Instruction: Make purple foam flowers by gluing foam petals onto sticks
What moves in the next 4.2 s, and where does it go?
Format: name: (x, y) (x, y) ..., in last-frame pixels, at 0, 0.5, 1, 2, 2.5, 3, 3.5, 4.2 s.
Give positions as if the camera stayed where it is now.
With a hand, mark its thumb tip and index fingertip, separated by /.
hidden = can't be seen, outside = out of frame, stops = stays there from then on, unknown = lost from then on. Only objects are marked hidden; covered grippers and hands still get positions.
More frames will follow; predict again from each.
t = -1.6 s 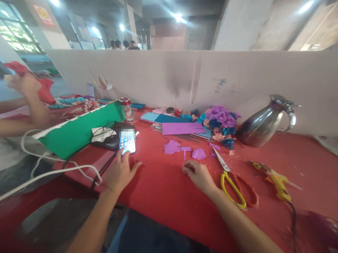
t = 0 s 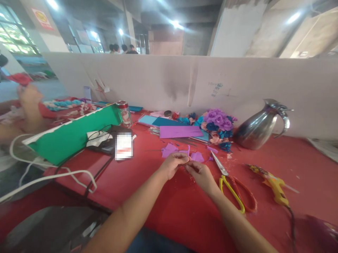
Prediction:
thin stick with purple foam tip: (189, 153) (180, 145) (192, 158) (193, 158) (195, 155) (195, 156) (197, 155) (194, 154)
left hand: (191, 160)/(189, 161) (183, 152)/(181, 155) (197, 165)/(196, 166) (198, 165)/(196, 167) (196, 162)/(194, 162) stops
right hand: (187, 166)/(183, 168) (187, 168)/(184, 172) (193, 159)/(194, 164) (194, 158)/(194, 164) (195, 157)/(195, 159) (193, 158)/(193, 160) (193, 158)/(192, 158) (194, 158)/(193, 156)

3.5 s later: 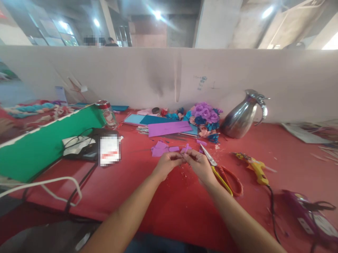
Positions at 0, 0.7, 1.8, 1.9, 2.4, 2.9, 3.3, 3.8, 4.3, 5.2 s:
thin stick with purple foam tip: (185, 151) (183, 150) (183, 151) (184, 150) (171, 143) (168, 144) (178, 141) (177, 143) stops
left hand: (187, 160)/(185, 161) (186, 158)/(184, 160) (186, 159)/(185, 160) (185, 158)/(183, 158) (174, 147)/(173, 150) (174, 151)/(174, 152) (187, 148)/(184, 149) (189, 149)/(186, 150) (188, 149)/(185, 150) (187, 147)/(183, 149)
right hand: (182, 155)/(181, 154) (182, 154)/(182, 153) (183, 154)/(183, 155) (187, 150)/(186, 149) (192, 150)/(189, 148) (186, 154)/(184, 154) (190, 153)/(186, 151) (186, 150)/(188, 147) (188, 150)/(191, 145) (189, 150)/(190, 145)

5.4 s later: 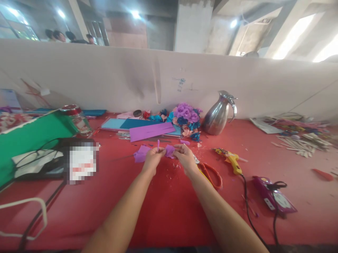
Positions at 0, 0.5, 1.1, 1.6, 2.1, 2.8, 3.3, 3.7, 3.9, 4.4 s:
thin stick with purple foam tip: (158, 145) (155, 145) (154, 144) (161, 146) (157, 144) (157, 144) (159, 145) (164, 149) (164, 150) (162, 155)
purple foam petal: (170, 150) (170, 151) (172, 153) (170, 154) (169, 153) (168, 152) (169, 155) (169, 164) (169, 165) (166, 171)
left hand: (169, 150)/(166, 152) (166, 150)/(164, 150) (164, 149)/(162, 151) (171, 152)/(168, 153) (168, 149)/(166, 151) (169, 150)/(166, 152) (167, 154)/(166, 154) (168, 160)/(166, 161) (168, 162)/(166, 161) (165, 166)/(164, 165)
right hand: (174, 152)/(175, 147) (177, 153)/(176, 148) (176, 153)/(173, 153) (171, 151)/(169, 152) (171, 151)/(171, 152) (170, 151)/(170, 149) unknown

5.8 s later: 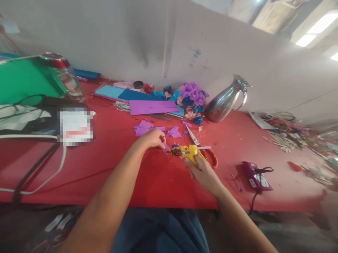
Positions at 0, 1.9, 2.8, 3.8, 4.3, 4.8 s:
thin stick with purple foam tip: (163, 137) (166, 133) (170, 132) (175, 119) (180, 124) (181, 126)
purple foam petal: (167, 149) (170, 147) (174, 143) (183, 127) stops
purple foam petal: (175, 132) (175, 132) (175, 132) (179, 130) (182, 130) hidden
yellow hot glue gun: (190, 152) hidden (227, 142) stops
left hand: (164, 149)/(164, 145) (169, 147)/(169, 139) (172, 143)/(173, 137) (178, 126)/(174, 127) (181, 131)/(174, 129) (182, 133)/(177, 130)

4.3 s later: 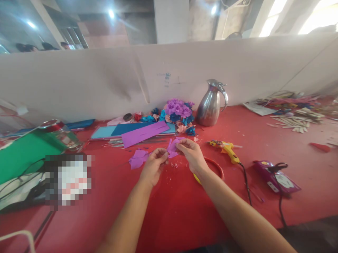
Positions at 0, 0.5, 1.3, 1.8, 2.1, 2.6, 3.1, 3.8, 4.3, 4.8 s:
purple foam petal: (174, 151) hidden hidden hidden hidden hidden (171, 155) (174, 158) (176, 162) (176, 162)
right hand: (175, 143)/(177, 145) (174, 145)/(176, 146) (173, 146)/(175, 146) (174, 148)/(175, 146) (173, 149)/(174, 146) (172, 150)/(174, 146) stops

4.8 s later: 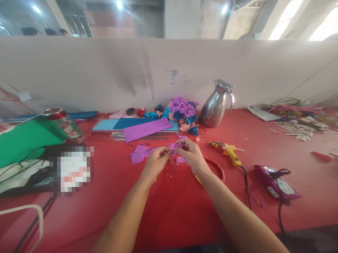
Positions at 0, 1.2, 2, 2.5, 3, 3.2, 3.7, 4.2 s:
left hand: (175, 151)/(174, 154) (175, 155)/(172, 155) (176, 158)/(171, 155) (176, 154)/(172, 155) (172, 150)/(169, 149) (173, 151)/(170, 149) (174, 153)/(169, 149) (172, 150)/(170, 146)
right hand: (176, 149)/(176, 144) (174, 151)/(175, 143) (174, 151)/(176, 142) (175, 151)/(176, 141) (171, 150)/(171, 148) (171, 150)/(170, 148) (170, 149)/(169, 149) (171, 152)/(168, 152)

